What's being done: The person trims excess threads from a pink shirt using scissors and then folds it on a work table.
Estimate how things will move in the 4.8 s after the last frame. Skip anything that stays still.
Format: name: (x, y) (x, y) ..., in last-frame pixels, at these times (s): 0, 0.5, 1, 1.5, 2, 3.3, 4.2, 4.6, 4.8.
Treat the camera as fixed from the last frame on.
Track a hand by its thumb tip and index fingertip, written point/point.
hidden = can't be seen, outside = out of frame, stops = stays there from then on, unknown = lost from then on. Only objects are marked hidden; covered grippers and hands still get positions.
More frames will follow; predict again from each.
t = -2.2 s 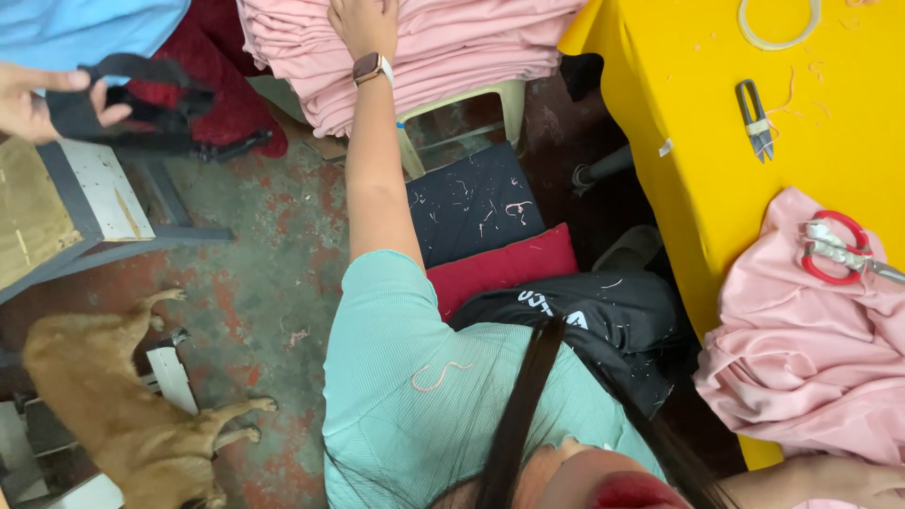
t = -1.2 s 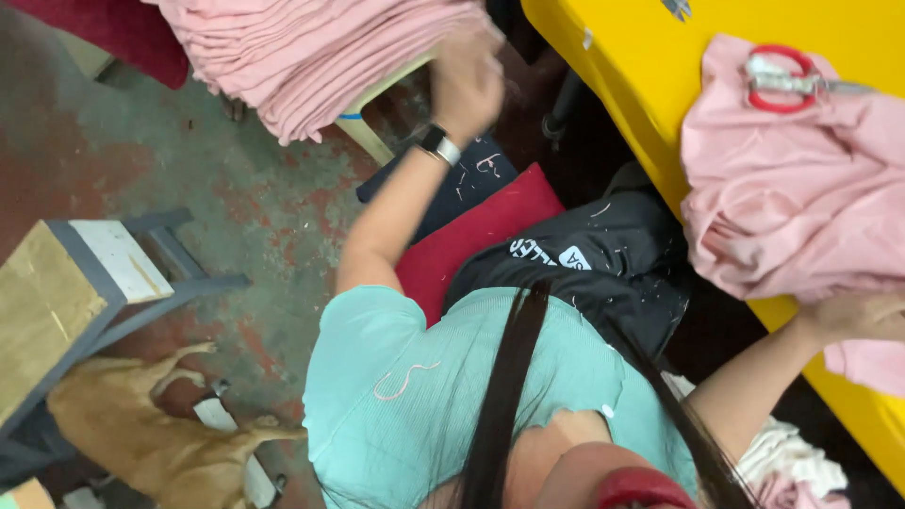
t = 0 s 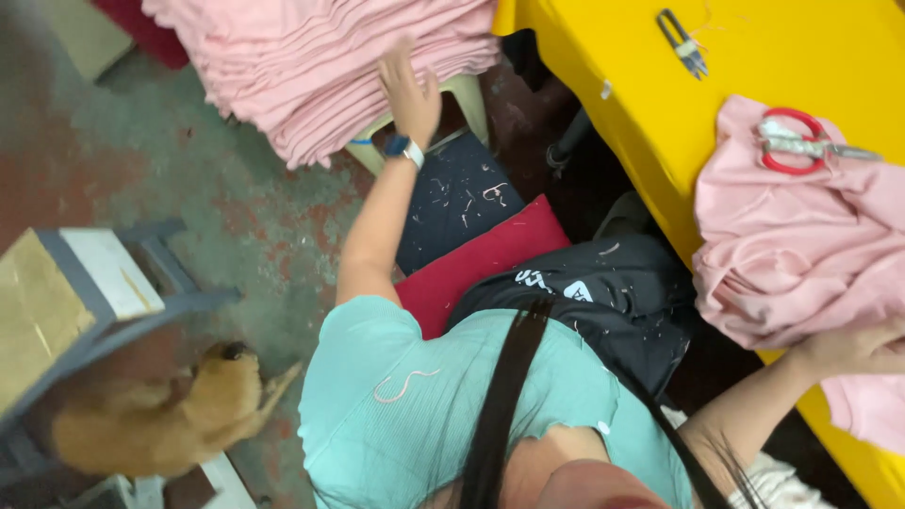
red-handled scissors: (809, 146) (809, 146) (794, 181) (755, 224) (734, 312) (789, 353) (789, 358) (801, 362) (806, 366)
loose pink shirt: (806, 247) (828, 279) (807, 295) (789, 297) (787, 277) (815, 294) (804, 289) (815, 289) (813, 292)
right hand: outside/(889, 332) outside (846, 343)/(855, 356) (740, 345)/(757, 355) (848, 324)/(854, 322) (847, 387)/outside (833, 380)/outside (849, 384)/outside (847, 383)/outside

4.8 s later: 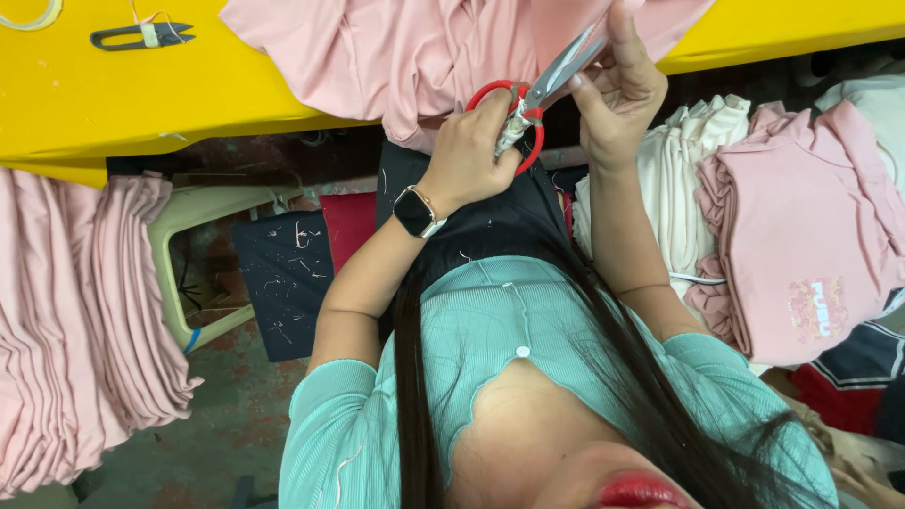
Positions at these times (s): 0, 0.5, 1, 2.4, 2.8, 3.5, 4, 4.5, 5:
red-handled scissors: (527, 107) (520, 114) (532, 99) (528, 90) (521, 65) (523, 94) (532, 91) (539, 87) (541, 88)
loose pink shirt: (460, 54) (461, 43) (469, 34) outside outside (463, 35) (471, 40) (469, 39) (464, 46)
left hand: (503, 148)/(513, 104) (494, 151)/(505, 114) (507, 144)/(515, 101) (522, 125)/(528, 96) (505, 115)/(515, 75) (502, 137)/(509, 91) (509, 136)/(519, 92) (514, 134)/(527, 91) (516, 133)/(530, 91)
right hand: (570, 70)/(620, 9) (579, 63)/(607, 20) (567, 69)/outside (578, 31)/outside (579, 4)/outside (569, 47)/outside (571, 52)/outside (570, 60)/outside (563, 70)/outside

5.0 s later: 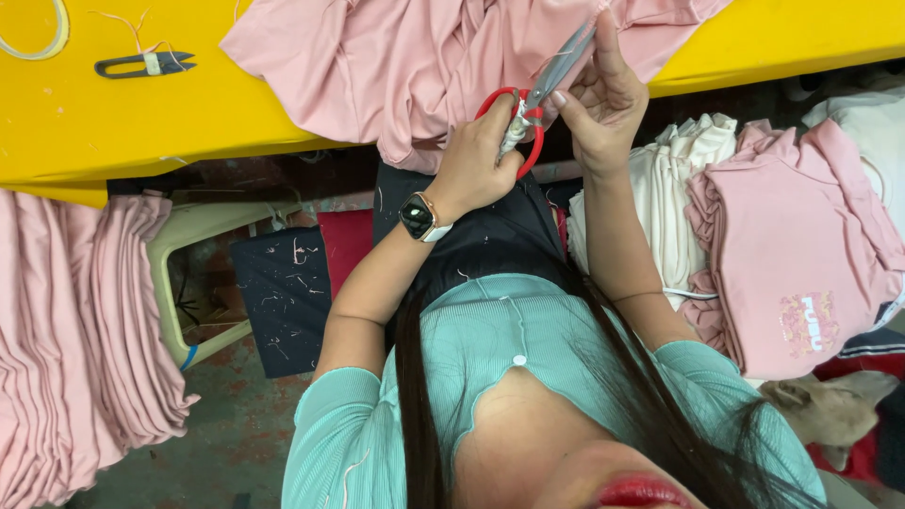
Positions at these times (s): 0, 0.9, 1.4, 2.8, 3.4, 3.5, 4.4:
red-handled scissors: (529, 107) (450, 101) (461, 115) (487, 135) (496, 138) (496, 140) (497, 130)
loose pink shirt: (452, 68) (472, 66) (442, 68) (452, 87) (448, 89) (450, 88) (444, 81)
left hand: (505, 151)/(518, 110) (493, 125)/(472, 104) (487, 143)/(471, 127) (467, 177)/(479, 138) (474, 178)/(483, 144) (475, 180)/(484, 150) (478, 177)/(482, 133)
right hand: (549, 91)/(604, 17) (534, 98)/(543, 43) (540, 62)/(569, 7) (539, 85)/(583, 28) (546, 93)/(589, 32) (544, 92)/(590, 30) (534, 93)/(570, 28)

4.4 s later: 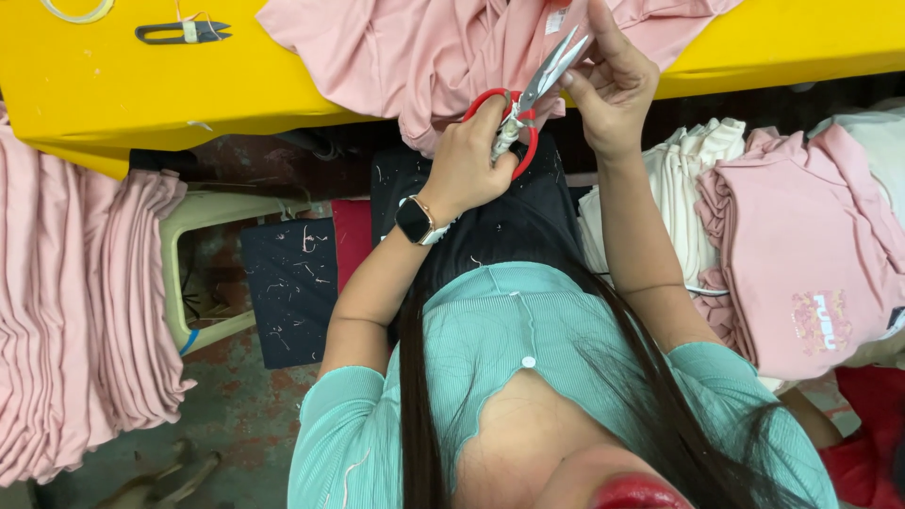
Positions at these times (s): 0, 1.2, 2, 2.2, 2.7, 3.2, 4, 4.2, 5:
red-handled scissors: (520, 107) (510, 98) (481, 104) (513, 80) (529, 100) (534, 101) (525, 93) (394, 19) (177, 24)
loose pink shirt: (474, 54) (473, 53) outside outside (486, 28) (485, 34) (483, 37) (521, 1) (476, 16)
left hand: (499, 154)/(506, 109) (496, 147)/(509, 103) (491, 135)/(490, 111) (514, 121)/(515, 92) (508, 144)/(512, 107) (513, 143)/(517, 106) (510, 138)/(518, 108) (403, 45)/(373, 30) (366, 146)/(366, 137)
right hand: (559, 68)/(598, 2) (547, 77)/outside (587, 15)/outside (571, 27)/outside (583, 52)/outside (579, 54)/outside (572, 58)/outside (623, 15)/outside (620, 123)/(634, 94)

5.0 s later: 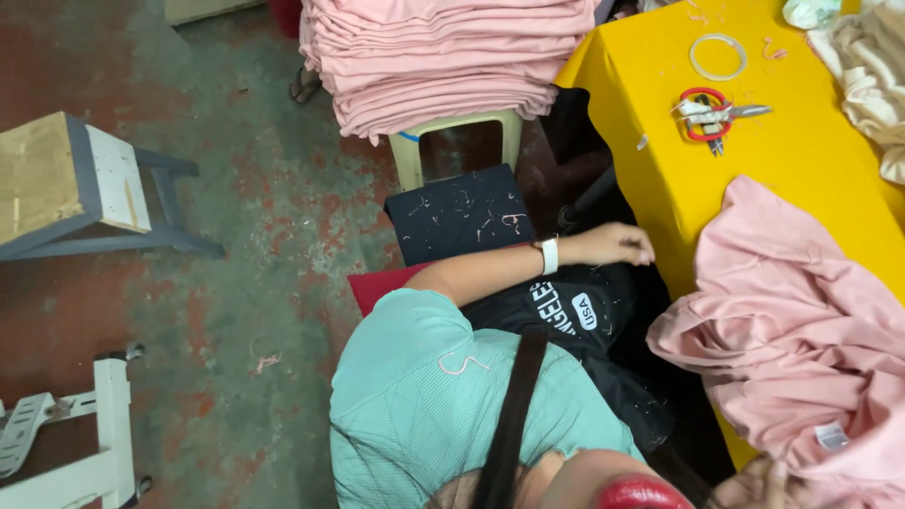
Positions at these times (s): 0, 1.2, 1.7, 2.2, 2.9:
loose pink shirt: (792, 332) (763, 346) (796, 367) (845, 399) (753, 342)
left hand: (651, 258)/(656, 257) (685, 154)/(706, 115) (697, 295)/(718, 301) (860, 267)/(892, 281) (742, 139)/(757, 135)

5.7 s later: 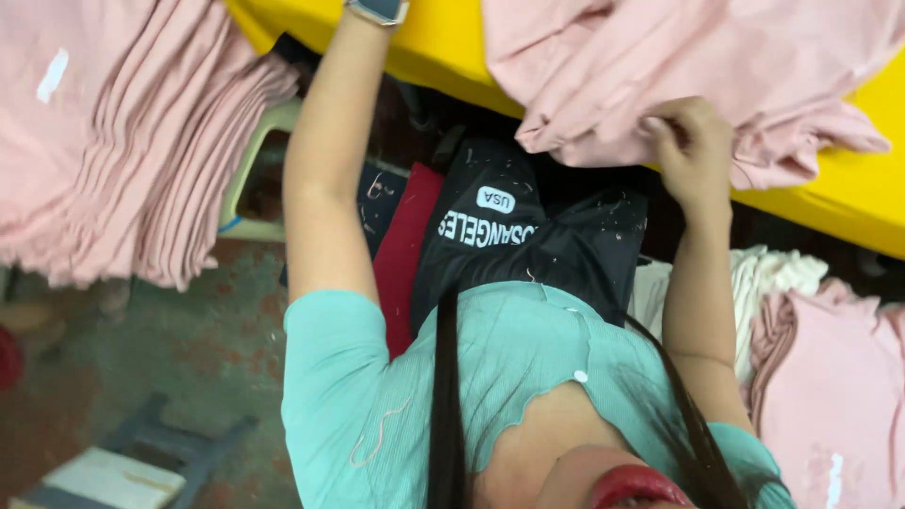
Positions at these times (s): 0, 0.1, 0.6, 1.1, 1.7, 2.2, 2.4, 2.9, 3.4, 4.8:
red-handled scissors: hidden hidden outside (620, 90) (569, 153) (508, 149) (475, 13) outside outside outside
loose pink shirt: (679, 71) (680, 74) (652, 66) (676, 61) (675, 68) (656, 69) (660, 61) (671, 43) (684, 54) (521, 65)
right hand: (653, 113)/(651, 114) (650, 119)/(649, 116) outside/(711, 11) (699, 41)/(747, 5) (736, 33)/outside unknown

